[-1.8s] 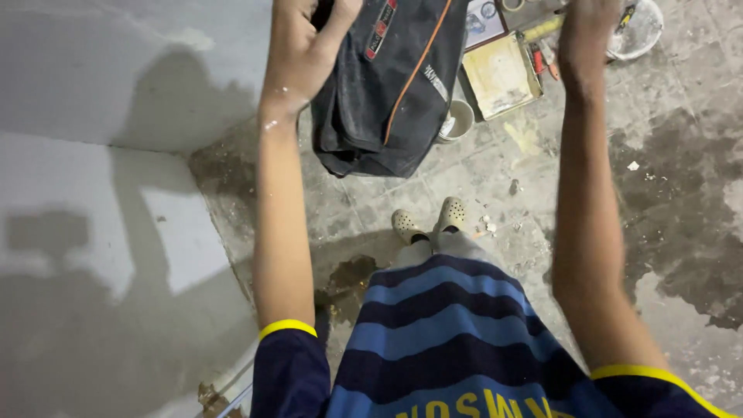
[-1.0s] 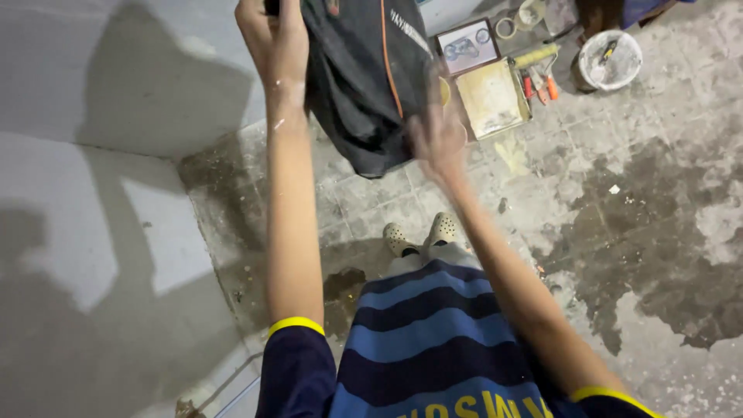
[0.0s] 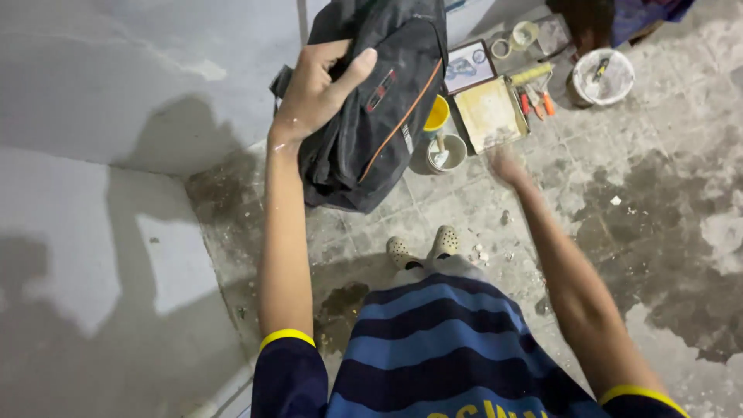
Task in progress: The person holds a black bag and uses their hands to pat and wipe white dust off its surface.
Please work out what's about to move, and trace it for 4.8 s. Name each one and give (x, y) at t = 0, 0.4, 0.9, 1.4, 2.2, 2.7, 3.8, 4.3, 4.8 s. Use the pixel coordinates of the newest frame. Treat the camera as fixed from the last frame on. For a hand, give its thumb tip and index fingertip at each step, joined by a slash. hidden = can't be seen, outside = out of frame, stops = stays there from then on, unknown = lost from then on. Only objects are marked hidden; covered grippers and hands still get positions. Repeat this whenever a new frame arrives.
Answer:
black bag with orange stripe: (374, 104) (418, 130) (420, 178) (421, 200) (432, 154) (476, 84) (527, 98) (514, 110) (562, 155)
left hand: (374, 59)/(355, 81) (429, 108)/(395, 116) (430, 167)/(410, 168) (443, 181)/(432, 173) (457, 108)/(438, 122) (484, 29)/(487, 12) (402, 101)/(389, 75) (375, 126)/(354, 100) (376, 111)/(376, 88)
right hand: (493, 158)/(488, 137) (478, 71)/(483, 26) (491, 120)/(498, 77) (509, 133)/(509, 119) (445, 192)/(476, 158) (499, 82)/(507, 77) (561, 71)/(561, 75) (560, 107)/(559, 107) (617, 147)/(608, 133)

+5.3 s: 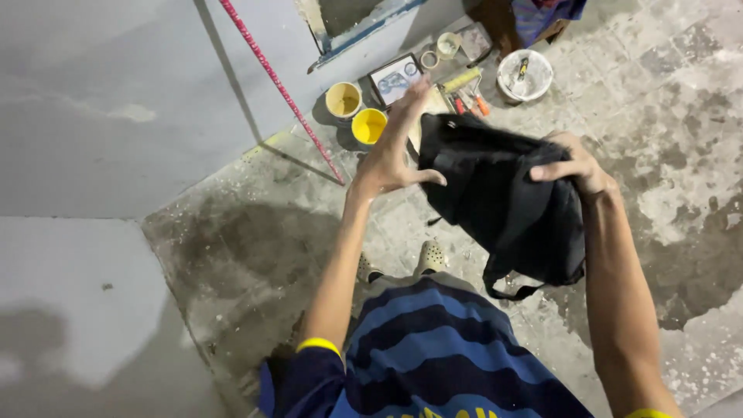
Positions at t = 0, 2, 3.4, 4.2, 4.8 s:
black bag with orange stripe: (509, 200) (433, 111) (428, 122) (423, 137) (393, 135)
left hand: (439, 179)/(419, 100) (382, 170)/(387, 152) (363, 98)/(348, 71) (362, 124)/(343, 105) (388, 125)/(384, 97)
right hand: (542, 173)/(534, 163) (439, 93)/(450, 79) (444, 113)/(451, 84) (425, 116)/(439, 96) (414, 111)/(406, 115)

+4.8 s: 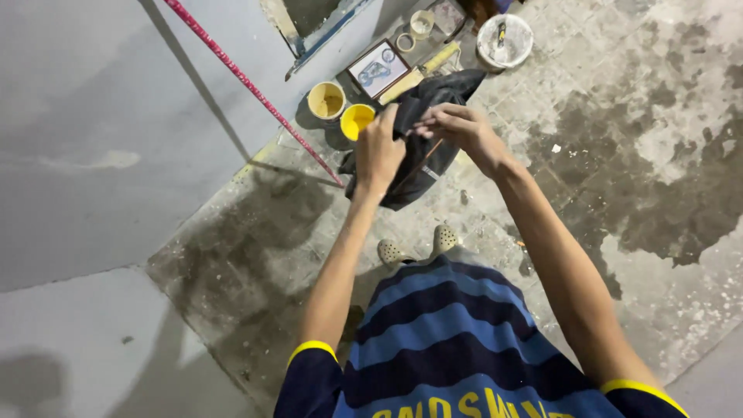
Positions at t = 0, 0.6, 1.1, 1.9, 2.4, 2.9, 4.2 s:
black bag with orange stripe: (412, 142) (372, 125) (368, 141) (374, 146) (370, 111) (364, 98) (386, 83)
left hand: (405, 132)/(397, 104) (360, 103)/(380, 78) (339, 111)/(349, 82) (359, 86)/(322, 69) (343, 33)/(305, 19) (336, 14)/(291, 6) (377, 20)/(329, 24)
right hand: (437, 115)/(426, 120) (472, 101)/(463, 82) (428, 134)/(421, 89) (407, 155)/(402, 115) (478, 110)/(501, 70) (450, 92)/(462, 62) (410, 122)/(404, 114)

